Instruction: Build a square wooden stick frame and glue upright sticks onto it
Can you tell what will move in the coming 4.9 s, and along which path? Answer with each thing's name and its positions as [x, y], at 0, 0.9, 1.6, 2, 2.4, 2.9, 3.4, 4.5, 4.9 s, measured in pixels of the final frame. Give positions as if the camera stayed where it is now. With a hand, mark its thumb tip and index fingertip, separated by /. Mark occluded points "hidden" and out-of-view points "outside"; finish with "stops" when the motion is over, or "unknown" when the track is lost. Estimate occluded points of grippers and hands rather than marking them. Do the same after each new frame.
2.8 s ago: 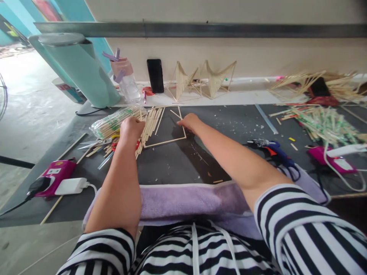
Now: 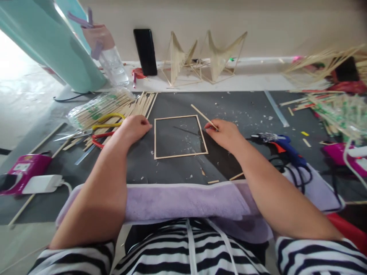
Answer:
thin wooden stick: [205, 117] [200, 123] [200, 125] [202, 123] [198, 128] [197, 130] [198, 131] [198, 137] [200, 138]
left hand: [150, 127]/[149, 129] [160, 146]/[149, 146] [157, 158]/[149, 155] [157, 156]/[148, 154] [157, 132]/[150, 135] [158, 132]/[153, 136] [158, 134]/[153, 137] [157, 126]/[156, 120] [160, 136]/[156, 118]
right hand: [206, 130]/[204, 130] [201, 137]/[205, 136] [201, 139]/[204, 138] [203, 135]/[205, 137] [203, 140]/[206, 143] [204, 143]/[208, 147] [206, 143]/[209, 147] [206, 153]/[212, 151] [206, 152]/[213, 150]

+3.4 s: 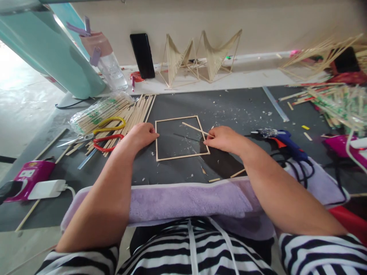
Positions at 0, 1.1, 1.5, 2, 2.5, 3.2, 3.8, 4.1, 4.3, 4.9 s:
thin wooden stick: [198, 130] [198, 136] [200, 137] [199, 138] [200, 135] [189, 131] [168, 89] [176, 104] [179, 105] [174, 118]
blue hot glue gun: [279, 140] [279, 140] [279, 140] [279, 140] [279, 140] [279, 140] [279, 140] [276, 140] [290, 118] [225, 100]
left hand: [158, 135]/[153, 138] [156, 128]/[155, 121] [160, 137]/[156, 119] [157, 155]/[161, 126] [158, 149]/[161, 126] [175, 134]/[181, 136] [162, 115]/[164, 118] [168, 122]/[169, 126] [172, 124]/[172, 128] [182, 127]/[179, 129]
right hand: [206, 142]/[209, 146] [206, 152]/[212, 149] [206, 150]/[214, 149] [207, 153]/[213, 150] [204, 146]/[213, 147] [198, 129]/[194, 131] [288, 139]/[290, 134] [280, 146]/[284, 148] [282, 132]/[285, 126] [210, 111]/[210, 109]

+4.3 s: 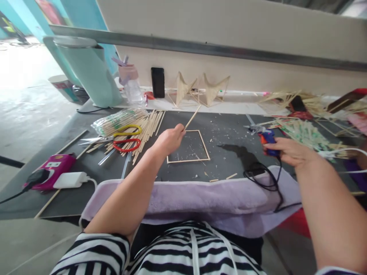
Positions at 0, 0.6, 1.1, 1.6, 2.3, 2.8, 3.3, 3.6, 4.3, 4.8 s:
thin wooden stick: [191, 120] [187, 129] [188, 131] [185, 127] [204, 122] [206, 123] [206, 123] [200, 124] [189, 123] [187, 124]
thin wooden stick: hidden hidden hidden hidden hidden hidden hidden [193, 125] [187, 123] [184, 125]
blue hot glue gun: [265, 136] [224, 120] [213, 126] [208, 129] [221, 126] [224, 126] [224, 127] [220, 128] [210, 131] [211, 130]
left hand: [184, 133]/[184, 136] [193, 136]/[190, 137] [203, 136]/[198, 137] [198, 131]/[192, 133] unknown
right hand: [261, 145]/[263, 142] [215, 126]/[213, 125] [203, 138]/[206, 132] [199, 141]/[202, 134] [209, 132]/[212, 129] [212, 131]/[215, 128] [212, 131]/[215, 128] [207, 134]/[211, 131] [199, 139]/[203, 134] [200, 139]/[203, 134]

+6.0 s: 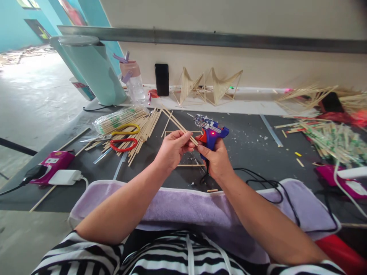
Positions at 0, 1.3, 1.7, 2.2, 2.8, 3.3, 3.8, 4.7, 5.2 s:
thin wooden stick: [182, 126] [186, 129] [205, 138] [210, 150] [211, 153] [210, 155] [211, 153] [215, 149] [194, 131]
thin wooden stick: [179, 128] [183, 130] [201, 140] [208, 152] [209, 155] [208, 156] [209, 154] [213, 151] [192, 132]
blue hot glue gun: [213, 131] [220, 127] [229, 124] [226, 124] [229, 124] [230, 124] [232, 122] [240, 120] [236, 122]
left hand: [195, 131]/[190, 137] [202, 140]/[197, 144] [210, 160]/[206, 163] [208, 169]/[208, 173] [211, 175]/[208, 177] [211, 176]/[206, 179] [217, 175]/[206, 177] [215, 172]/[209, 172] [204, 147]/[199, 150]
right hand: [196, 146]/[203, 136] [205, 140]/[212, 132] [211, 137]/[218, 129] [211, 138]/[217, 129] [213, 136]/[219, 128] [211, 137]/[220, 128] [213, 136]/[221, 128] [218, 134]/[228, 122] [221, 131]/[225, 123]

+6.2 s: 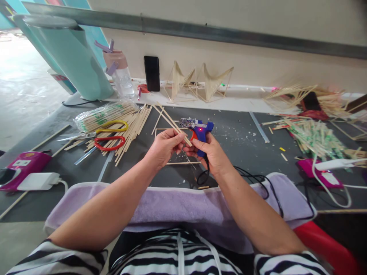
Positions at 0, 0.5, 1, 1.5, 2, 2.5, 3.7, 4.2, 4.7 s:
thin wooden stick: [175, 125] [175, 125] [174, 124] [174, 124] [174, 125] [198, 107] [196, 182] stops
thin wooden stick: [171, 125] [171, 126] [170, 125] [171, 125] [171, 126] [191, 146] [157, 138] [149, 160] [151, 149]
blue hot glue gun: [200, 129] [200, 129] [201, 130] [201, 131] [202, 130] [229, 117] [202, 132] [213, 146] [229, 135]
left hand: [189, 134]/[184, 139] [188, 134]/[183, 139] [188, 134]/[184, 139] [188, 135]/[183, 141] [189, 136]/[183, 142] [189, 166]/[187, 169] [160, 139]/[159, 142] [156, 156]/[151, 160] [162, 147]/[155, 151]
right hand: [190, 140]/[193, 133] [189, 141]/[193, 132] [187, 142]/[194, 133] [187, 144]/[196, 132] [188, 144]/[197, 134] [209, 131]/[222, 119] [194, 142]/[197, 136] [207, 155]/[207, 149] [221, 147]/[223, 144]

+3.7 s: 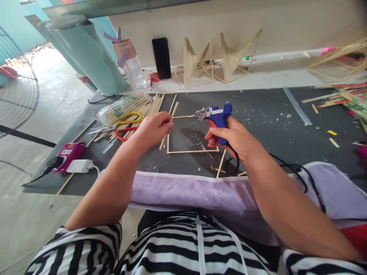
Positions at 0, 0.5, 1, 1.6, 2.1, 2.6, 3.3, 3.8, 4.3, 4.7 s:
thin wooden stick: [169, 125] [162, 148] [164, 137] [176, 141] [179, 143] [182, 144] [183, 143] [169, 125] [158, 128] [164, 132]
blue hot glue gun: [217, 116] [231, 131] [252, 117] [212, 117] [213, 118] [211, 118] [226, 111] [240, 122] [209, 143] [208, 151]
left hand: [172, 127]/[171, 130] [169, 144]/[164, 147] [174, 135]/[167, 139] [168, 147]/[176, 149] [170, 147]/[177, 150] [174, 149]/[178, 151] [175, 148]/[179, 150] [168, 132]/[170, 136] [163, 121]/[168, 131] [171, 132]/[172, 138]
right hand: [209, 128]/[211, 122] [224, 141]/[224, 135] [241, 131]/[244, 128] [205, 127]/[211, 125] [207, 127]/[210, 124] [206, 128]/[207, 126] [222, 116]/[225, 111] [235, 136]/[230, 126] [201, 160]/[202, 153] [203, 165]/[203, 160]

